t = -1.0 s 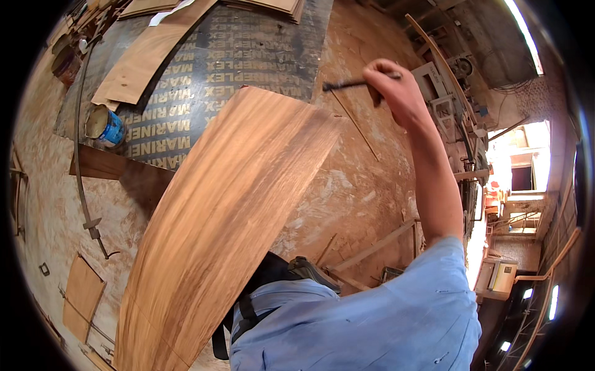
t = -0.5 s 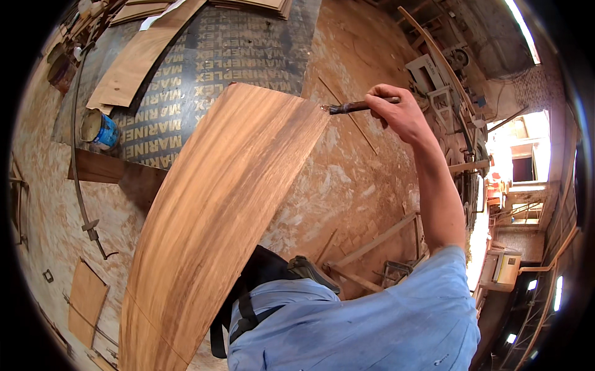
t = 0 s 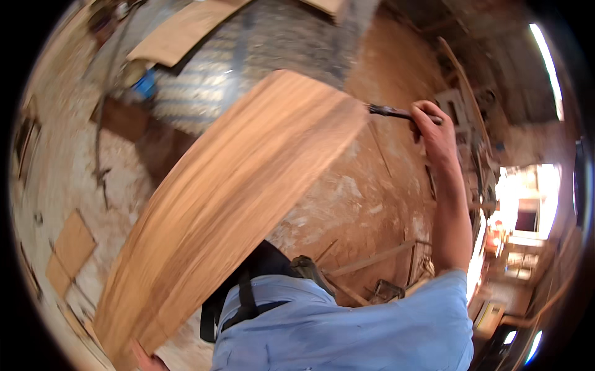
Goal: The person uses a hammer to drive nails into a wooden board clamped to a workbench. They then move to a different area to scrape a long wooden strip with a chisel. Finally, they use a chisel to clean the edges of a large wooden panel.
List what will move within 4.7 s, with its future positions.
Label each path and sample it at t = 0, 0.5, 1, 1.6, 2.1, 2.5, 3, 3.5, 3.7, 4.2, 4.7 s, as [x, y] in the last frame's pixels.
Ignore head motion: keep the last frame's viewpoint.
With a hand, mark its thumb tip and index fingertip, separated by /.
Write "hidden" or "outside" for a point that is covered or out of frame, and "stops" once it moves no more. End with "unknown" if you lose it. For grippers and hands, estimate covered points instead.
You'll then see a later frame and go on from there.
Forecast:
large wooden panel: [214, 204] [217, 207] [216, 222] [162, 278] [158, 280] [161, 279] [161, 280] [162, 281] [163, 282] [151, 284] [146, 285]
small dark brush: [403, 114] [397, 121] [403, 113] [117, 217] [128, 220] [125, 229] [126, 231] [135, 225] [130, 230] [149, 327] [154, 333]
left hand: [144, 352]/[134, 340] [141, 343]/[131, 329] [145, 341]/[135, 329] [147, 345]/[141, 336] [149, 343]/[144, 336] [151, 343]/[145, 335] [152, 343]/[146, 335] [153, 344]/[146, 335] [152, 344]/[146, 335] [141, 340]/[134, 330] [136, 339]/[130, 327]
right hand: [412, 110]/[408, 114] [396, 126]/[398, 119] [408, 132]/[401, 122] [110, 217]/[119, 217] [120, 216]/[125, 217] [122, 234]/[125, 226] [125, 238]/[126, 231] [139, 229]/[136, 226] [131, 232]/[128, 229] [152, 334]/[149, 324] [159, 344]/[158, 333]

